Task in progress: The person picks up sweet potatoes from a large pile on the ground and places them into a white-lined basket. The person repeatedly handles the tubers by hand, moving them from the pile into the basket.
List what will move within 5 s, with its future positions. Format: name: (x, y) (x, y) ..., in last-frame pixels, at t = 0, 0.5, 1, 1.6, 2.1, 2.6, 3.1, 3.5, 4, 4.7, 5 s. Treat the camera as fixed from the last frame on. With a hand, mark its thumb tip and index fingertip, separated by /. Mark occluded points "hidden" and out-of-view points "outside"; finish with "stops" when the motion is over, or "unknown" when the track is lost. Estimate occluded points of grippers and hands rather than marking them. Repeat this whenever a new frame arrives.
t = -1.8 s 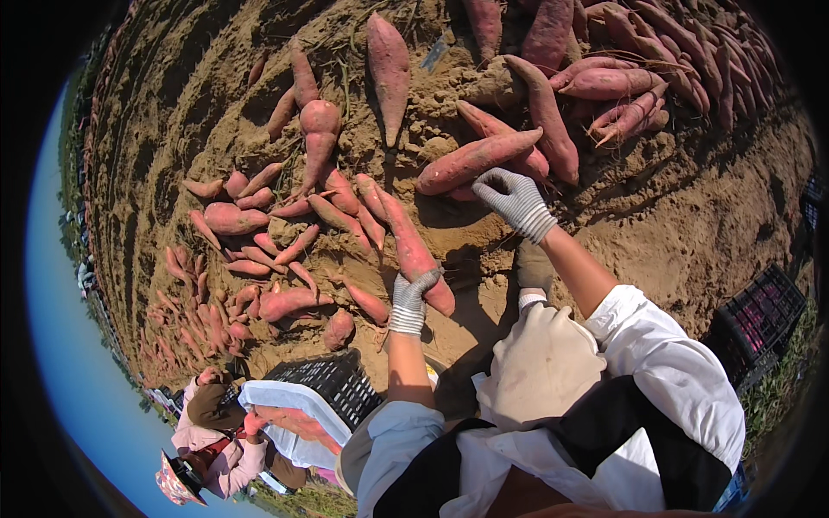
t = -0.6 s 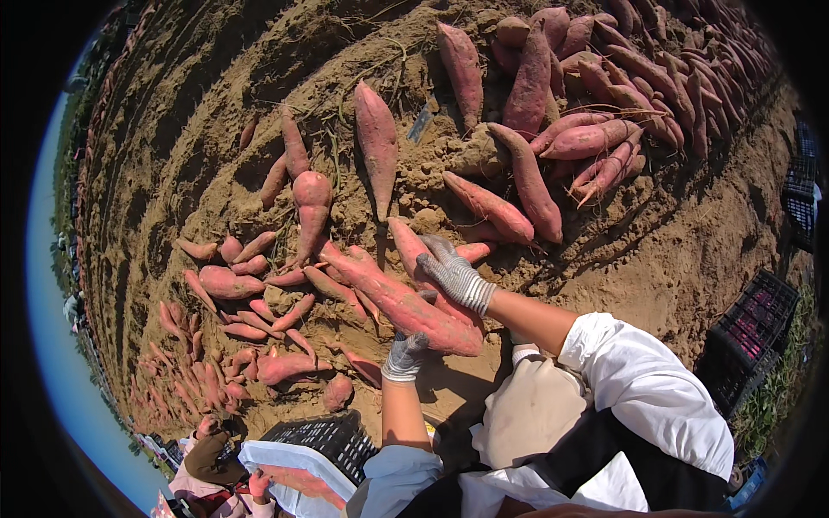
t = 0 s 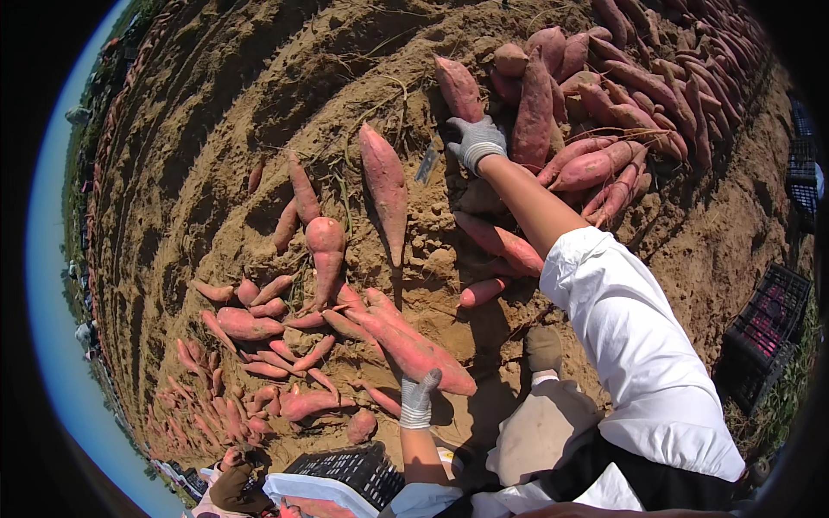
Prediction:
long tapered sweet potato: (414, 352) (412, 363) (403, 393) outside (332, 515) hidden hidden hidden outside outside outside
long pink sweet potato: (399, 321) (400, 344) (369, 456) outside outside hidden hidden hidden outside hidden hidden
plump pointed sweet potato: (461, 95) (453, 205) (480, 270) (486, 325) (336, 287) (354, 282) stops
large dirt-patched sweet potato: (532, 113) (532, 113) (532, 113) (532, 113) (532, 113) (525, 112) (555, 102) (622, 177) (542, 339) (403, 461) (423, 392)
left hand: (433, 370)/(424, 346) (435, 385)/(422, 356) (433, 435)/(397, 391) outside outside/(317, 503) unknown
right hand: (449, 144)/(453, 120) (482, 231)/(463, 195) (502, 267)/(474, 273) (541, 381)/(509, 363) (372, 387)/(371, 369) (526, 128)/(550, 118) (531, 129)/(564, 111) (648, 194)/(629, 150) (581, 338)/(521, 301) (395, 474)/(380, 450) (403, 404)/(387, 380)

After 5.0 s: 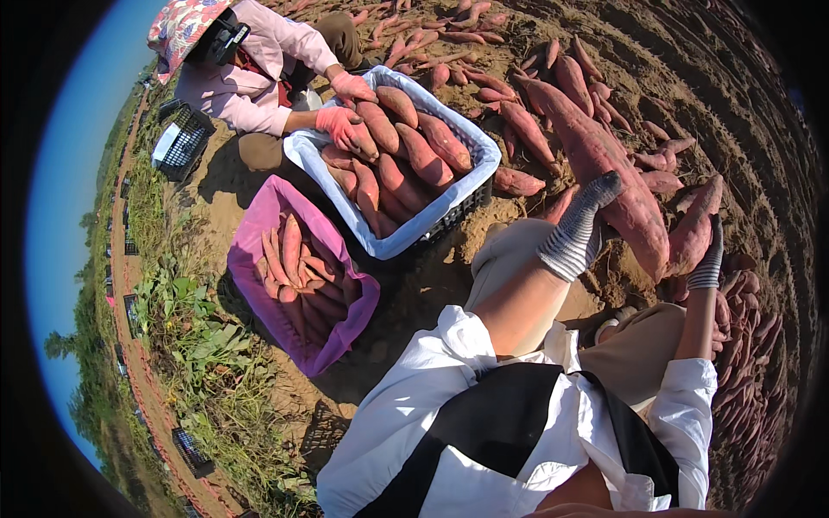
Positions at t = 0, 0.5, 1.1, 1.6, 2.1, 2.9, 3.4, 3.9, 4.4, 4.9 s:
long tapered sweet potato: (604, 168) (389, 155) (402, 176) stops
long pink sweet potato: hidden hidden (365, 187) (369, 170) (369, 170) (372, 179) (379, 182) stops
large dirt-patched sweet potato: (693, 231) (696, 230) (683, 222) (672, 211) (675, 210) (662, 207) (545, 141) (366, 202) (353, 191) (356, 192)
left hand: (606, 182)/(608, 165) (386, 150)/(391, 153) (377, 186)/(368, 189) (428, 173)/(388, 159) (411, 180)/(383, 169) (390, 180)/(365, 170) (459, 155)/(468, 147) (365, 192)/(354, 187) (368, 184)/(349, 176) (369, 192)/(351, 181)
right hand: (715, 221)/(704, 211) (719, 222)/(706, 213) (708, 209)/(695, 204) (697, 196)/(686, 193) (699, 196)/(686, 192) (686, 192)/(670, 189) (557, 126)/(554, 118) (468, 231)/(472, 207) (467, 239)/(470, 215) (472, 249)/(472, 223)

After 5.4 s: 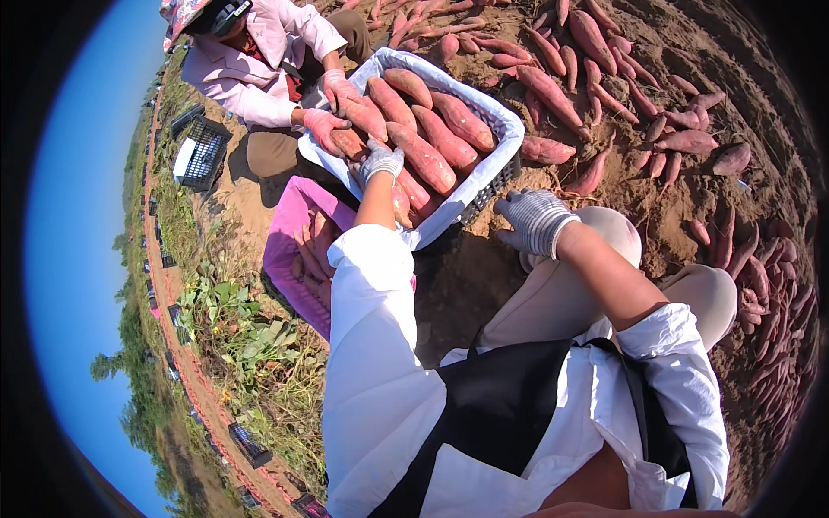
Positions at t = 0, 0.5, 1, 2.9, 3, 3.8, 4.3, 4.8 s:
long pink sweet potato: (411, 188) (411, 188) hidden (400, 163) (398, 163) (407, 166) stops
large dirt-patched sweet potato: (389, 194) (395, 192) (446, 157) (479, 151) (478, 151) (382, 181) (381, 181) (388, 189)
left hand: (406, 144)/(374, 138) (402, 130)/(378, 131) (382, 102)/(385, 106) (416, 170)/(387, 167) (414, 170)/(386, 167) (385, 179)/(368, 174) (387, 179)/(366, 176) (423, 232)/(399, 220)
right hand: (508, 232)/(505, 200) (493, 230)/(490, 201) (448, 181)/(468, 152) (487, 146)/(484, 153) (484, 149)/(483, 155) (465, 191)/(470, 191) (474, 197)/(476, 197) (705, 169)/(690, 160)

